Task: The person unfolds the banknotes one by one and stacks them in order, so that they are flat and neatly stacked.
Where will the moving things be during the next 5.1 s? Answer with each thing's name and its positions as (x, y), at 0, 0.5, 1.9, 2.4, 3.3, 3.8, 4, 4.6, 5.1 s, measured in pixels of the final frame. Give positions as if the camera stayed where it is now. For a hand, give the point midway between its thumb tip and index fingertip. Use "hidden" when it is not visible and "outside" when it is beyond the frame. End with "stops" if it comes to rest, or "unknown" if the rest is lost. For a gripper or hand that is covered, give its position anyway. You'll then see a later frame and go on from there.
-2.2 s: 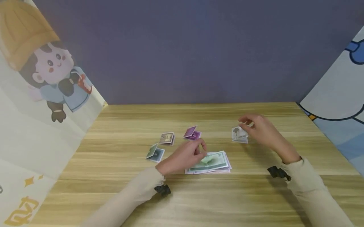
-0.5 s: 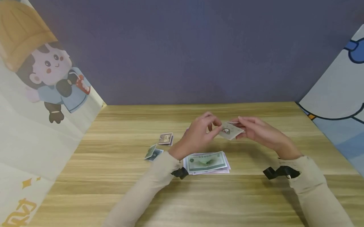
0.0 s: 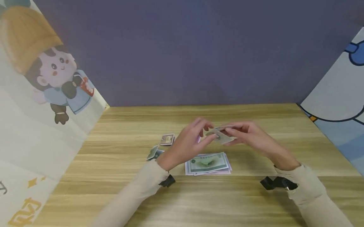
white banknote: (222, 135) (207, 134) (206, 150) (207, 163) (205, 165) stops
left hand: (216, 133) (200, 140) (192, 155) (191, 167) (193, 164) (195, 164) (195, 164) (201, 168) (199, 169)
right hand: (226, 131) (214, 138) (224, 152) (221, 162) (214, 161) (212, 171) stops

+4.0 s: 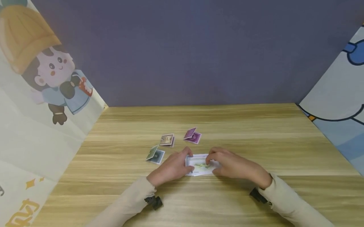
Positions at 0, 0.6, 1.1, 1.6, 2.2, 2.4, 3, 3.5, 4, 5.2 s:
left hand: (195, 164) (201, 168) (198, 169) (198, 170) (199, 166) (197, 161) (158, 143) (142, 146) (149, 155) (150, 154)
right hand: (213, 170) (212, 170) (211, 170) (212, 170) (209, 164) (209, 161) (193, 154) (166, 143) (159, 160) (163, 161)

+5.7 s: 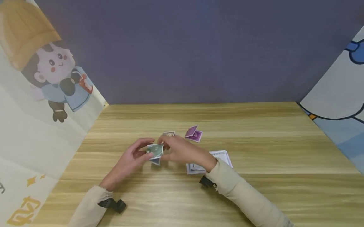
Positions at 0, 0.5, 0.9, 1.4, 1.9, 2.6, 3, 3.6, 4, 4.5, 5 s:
green banknote: (155, 152) (156, 167) (156, 167) (163, 166) (171, 162) (200, 154) (213, 151) (210, 159) stops
left hand: (154, 148) (154, 153) (156, 155) (160, 155) (169, 162) (196, 152) (207, 149) (202, 157) stops
right hand: (159, 154) (163, 150) (160, 156) (161, 148) (180, 150) (212, 149) (223, 146) (219, 155) (219, 157) (214, 162) (216, 161)

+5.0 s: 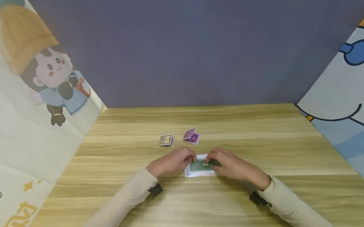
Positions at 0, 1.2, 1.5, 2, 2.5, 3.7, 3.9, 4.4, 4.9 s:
purple banknote: (191, 136) (191, 136) (191, 136) (191, 136) (189, 136) (202, 144) (208, 149) (204, 155) (206, 162)
left hand: (195, 163) (188, 154) (180, 144) (182, 136) (186, 135) (193, 131) (196, 138) (194, 156) (197, 162)
right hand: (212, 166) (207, 147) (201, 136) (197, 135) (196, 135) (214, 143) (218, 149) (224, 155) (224, 162)

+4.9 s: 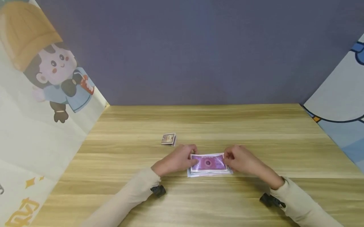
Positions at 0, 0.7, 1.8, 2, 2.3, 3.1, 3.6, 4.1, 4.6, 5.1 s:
left hand: (199, 162) (199, 164) (203, 168) (203, 165) (203, 162) (180, 144) (166, 135) (163, 133) (167, 137) (167, 141)
right hand: (227, 163) (211, 167) (213, 158) (213, 158) (214, 157) (198, 149) (188, 138) (179, 137) (175, 140) (176, 141)

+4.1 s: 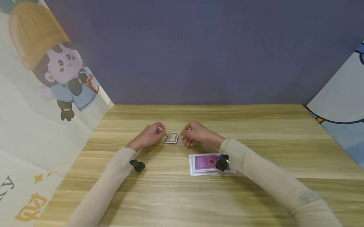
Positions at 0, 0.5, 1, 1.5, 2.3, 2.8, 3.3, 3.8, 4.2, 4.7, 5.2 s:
tan banknote: (172, 138) (172, 139) (173, 141) (181, 136) (214, 154) (213, 157) (214, 164) stops
left hand: (167, 132) (171, 136) (171, 140) (181, 134) (200, 153) (201, 156) (202, 162) (202, 160) (203, 161) (208, 168) (206, 170)
right hand: (183, 136) (179, 140) (180, 140) (190, 136) (228, 151) (231, 160) (229, 167) (217, 168) (218, 169) (219, 169) (222, 168)

